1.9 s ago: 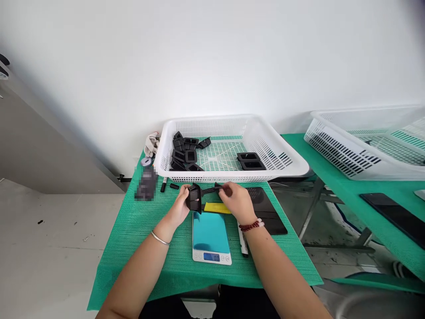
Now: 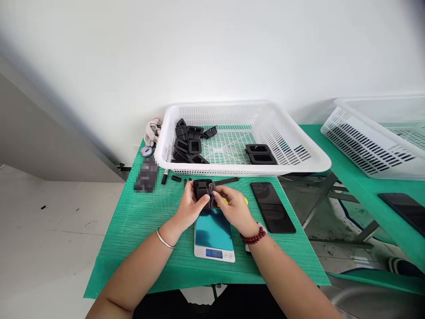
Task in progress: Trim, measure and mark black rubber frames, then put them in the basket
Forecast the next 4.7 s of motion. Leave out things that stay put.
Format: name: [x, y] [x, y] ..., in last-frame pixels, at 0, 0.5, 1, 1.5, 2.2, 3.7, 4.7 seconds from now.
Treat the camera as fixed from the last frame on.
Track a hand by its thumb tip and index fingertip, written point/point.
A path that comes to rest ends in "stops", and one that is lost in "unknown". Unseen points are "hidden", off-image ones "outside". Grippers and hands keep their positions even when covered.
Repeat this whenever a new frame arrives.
black rubber frame: [202, 191] [202, 191] [198, 189] [196, 187] [185, 180] [198, 189] [205, 195]
left hand: [208, 194]/[203, 185] [209, 194]/[204, 186] [204, 190]/[199, 184] [201, 186]/[197, 182] [184, 177]/[185, 173] [205, 192]/[199, 184] [215, 206]/[206, 183]

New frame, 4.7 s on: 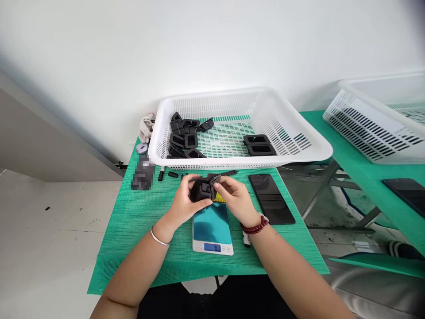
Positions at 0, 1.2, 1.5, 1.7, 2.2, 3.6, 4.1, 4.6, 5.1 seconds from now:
black rubber frame: [201, 191] [196, 193] [198, 193] [197, 194] [197, 195] [196, 191] [199, 197] [200, 193] [198, 182]
small black rubber piece: [214, 183] [206, 189] [207, 189] [206, 189] [207, 190] [211, 187] [210, 196] [212, 191] [218, 184]
left hand: [212, 201]/[202, 178] [196, 184]/[196, 187] [199, 185]/[195, 195] [196, 183]/[191, 194] [197, 184]/[192, 195] [190, 179]/[186, 191] [198, 186]/[191, 197] [194, 182]/[191, 193] [195, 182]/[187, 175]
right hand: [215, 183]/[213, 185] [208, 191]/[207, 194] [210, 187]/[209, 191] [209, 190]/[207, 194] [209, 189]/[210, 195] [210, 185]/[206, 189] [210, 196]/[208, 198] [213, 185]/[212, 192] [214, 184]/[213, 185]

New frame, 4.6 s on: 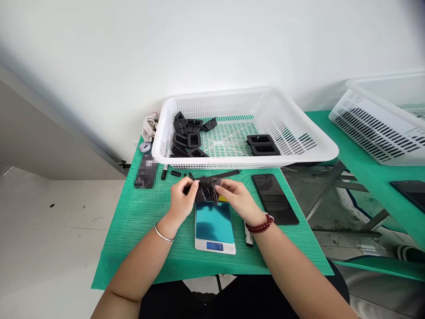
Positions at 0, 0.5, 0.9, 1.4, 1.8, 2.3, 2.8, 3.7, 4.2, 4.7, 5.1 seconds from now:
black rubber frame: [203, 192] [201, 181] [200, 190] [200, 189] [204, 190] [202, 187] [202, 188] [198, 186] [200, 189] [203, 191] [204, 192]
small black rubber piece: [214, 190] [220, 183] [216, 188] [211, 190] [214, 189] [218, 184] [212, 188] [214, 187] [211, 191] stops
left hand: [197, 181]/[193, 192] [198, 181]/[190, 174] [206, 191]/[198, 187] [192, 176]/[192, 177] [202, 180]/[204, 180] [192, 174]/[194, 175] [199, 180]/[198, 176] [191, 176]/[191, 175] [196, 178]/[195, 176] [199, 181]/[198, 178] [204, 185]/[200, 178]

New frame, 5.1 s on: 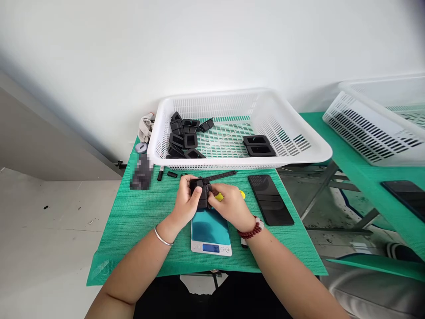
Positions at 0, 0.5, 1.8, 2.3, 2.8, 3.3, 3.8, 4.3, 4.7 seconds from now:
black rubber frame: [200, 193] [196, 189] [202, 190] [202, 190] [204, 193] [204, 192] [203, 192] [205, 194] [189, 182]
small black rubber piece: [210, 193] [213, 187] [217, 182] [215, 185] [216, 188] [227, 182] [216, 184] [220, 179] [208, 179]
left hand: [200, 186]/[197, 180] [190, 179]/[190, 177] [208, 192]/[202, 180] [208, 192]/[203, 181] [211, 197]/[208, 183] [208, 193]/[205, 182] [209, 195]/[207, 183] [210, 197]/[206, 184] [193, 182]/[185, 172]
right hand: [210, 192]/[211, 199] [216, 185]/[213, 192] [221, 179]/[215, 178] [217, 182]/[210, 183] [218, 186]/[216, 191] [229, 177]/[222, 182] [216, 186]/[211, 186] [222, 178]/[219, 175] [237, 184]/[239, 180]

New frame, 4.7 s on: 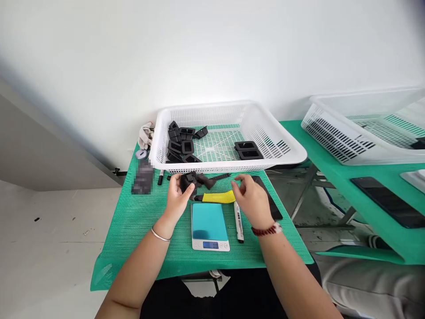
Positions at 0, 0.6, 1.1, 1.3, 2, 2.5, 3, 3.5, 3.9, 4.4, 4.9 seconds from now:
black rubber frame: [189, 184] [187, 187] [192, 186] [197, 187] [198, 188] [197, 189] [198, 189] [196, 184] [204, 189] [198, 183] [198, 185]
white marker pen: [238, 221] [251, 225] [226, 198] [226, 200] [226, 203] [224, 203] [223, 203] [222, 195] [229, 191] [235, 198] [232, 200]
left hand: [193, 184]/[185, 175] [180, 178]/[182, 178] [193, 183]/[186, 179] [197, 186]/[189, 180] [198, 188]/[190, 181] [198, 188]/[190, 181] [198, 188]/[191, 181] [190, 184]/[185, 178] [203, 193]/[197, 184] [198, 187]/[191, 185] [199, 189]/[192, 185]
right hand: [232, 184]/[233, 181] [253, 220]/[244, 210] [220, 192]/[216, 184] [214, 195]/[213, 190] [211, 196]/[211, 196] [211, 196]/[210, 195] [212, 194]/[212, 193] [212, 191]/[213, 182] [223, 185]/[225, 174] [223, 192]/[218, 188] [221, 190]/[216, 187]

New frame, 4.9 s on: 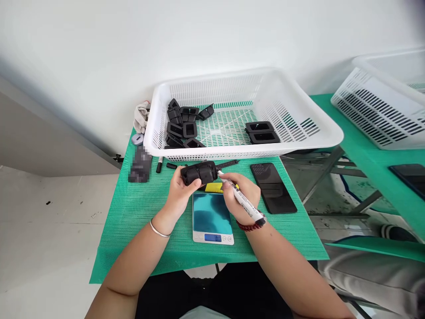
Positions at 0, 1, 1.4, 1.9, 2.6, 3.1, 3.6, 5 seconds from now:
black rubber frame: [199, 174] [204, 180] [204, 180] [200, 175] [192, 173] [194, 173] [200, 176] [255, 111]
white marker pen: [242, 199] [250, 203] [246, 204] [236, 198] [244, 202] [239, 199] [249, 223] [246, 202]
left hand: [199, 179]/[192, 174] [208, 189]/[205, 172] [208, 189]/[205, 172] [200, 180]/[189, 166] [193, 174]/[183, 166] [195, 175]/[185, 167] [198, 180]/[190, 170] [250, 135]/[249, 127]
right hand: [226, 180]/[220, 176] [226, 182]/[228, 178] [219, 188]/[220, 186] [221, 180]/[217, 174] [221, 185]/[224, 182] [219, 181]/[223, 181] [254, 215]/[239, 203] [262, 116]/[256, 108]

